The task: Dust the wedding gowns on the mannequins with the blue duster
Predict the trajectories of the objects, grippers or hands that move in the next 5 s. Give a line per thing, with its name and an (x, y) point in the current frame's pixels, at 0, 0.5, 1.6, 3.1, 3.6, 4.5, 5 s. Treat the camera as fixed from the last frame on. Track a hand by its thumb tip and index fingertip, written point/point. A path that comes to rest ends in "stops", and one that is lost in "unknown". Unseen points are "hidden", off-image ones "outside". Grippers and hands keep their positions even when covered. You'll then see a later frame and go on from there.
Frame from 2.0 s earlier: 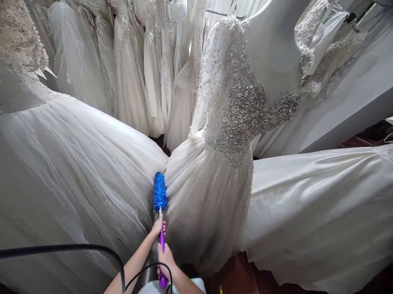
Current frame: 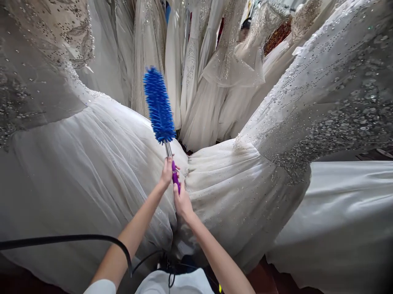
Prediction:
blue duster with purple handle: (165, 136) (179, 161) (176, 152) (159, 203) (152, 238) outside outside
left hand: (171, 157)/(175, 155) (186, 170)/(185, 173) (183, 160)/(183, 163) (150, 237)/(151, 236) (151, 264)/(149, 271) outside outside
right hand: (176, 184)/(174, 184) (191, 184)/(185, 190) (190, 170)/(186, 179) unknown

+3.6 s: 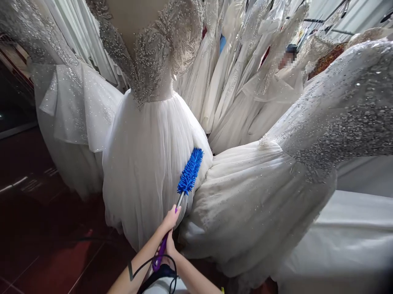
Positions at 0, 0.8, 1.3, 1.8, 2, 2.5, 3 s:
blue duster with purple handle: (184, 191) (121, 204) (126, 160) (124, 197) (128, 198) (128, 135) (94, 158)
left hand: (181, 206)/(178, 211) (135, 210)/(138, 218) (135, 183)/(144, 188) (141, 198)/(145, 202) (142, 193)/(146, 195) (129, 145)/(133, 150) (101, 162)/(102, 169)

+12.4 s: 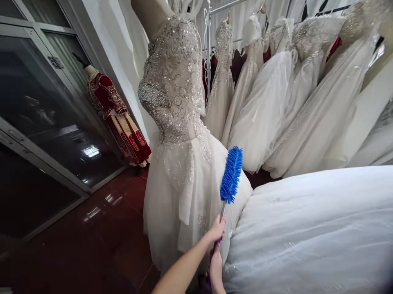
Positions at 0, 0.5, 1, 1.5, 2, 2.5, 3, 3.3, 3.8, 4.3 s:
blue duster with purple handle: (226, 199) (253, 200) (240, 210) (250, 184) (243, 233) (194, 211) (191, 258) (164, 223) (168, 252) (142, 215)
left hand: (225, 212)/(225, 220) (249, 219)/(251, 230) (242, 224)/(243, 235) (252, 207)/(256, 216) (244, 248)/(245, 264) (209, 251)/(209, 266) outside (187, 237)/(189, 249) (182, 253)/(180, 266) (154, 225)/(158, 232)

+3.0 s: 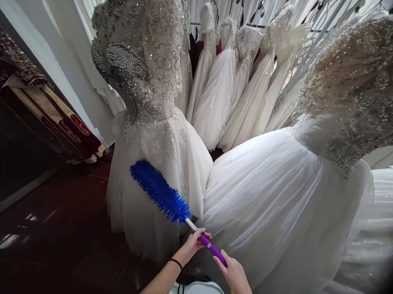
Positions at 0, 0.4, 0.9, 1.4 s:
blue duster with purple handle: (181, 215) (158, 192) (160, 219) (131, 194)
left hand: (205, 228)/(207, 235) (183, 192)/(186, 200) (173, 215)/(173, 224) (146, 199)/(151, 203)
right hand: (217, 258)/(218, 253) (209, 221)/(213, 221) (191, 247)/(193, 246) (176, 228)/(176, 228)

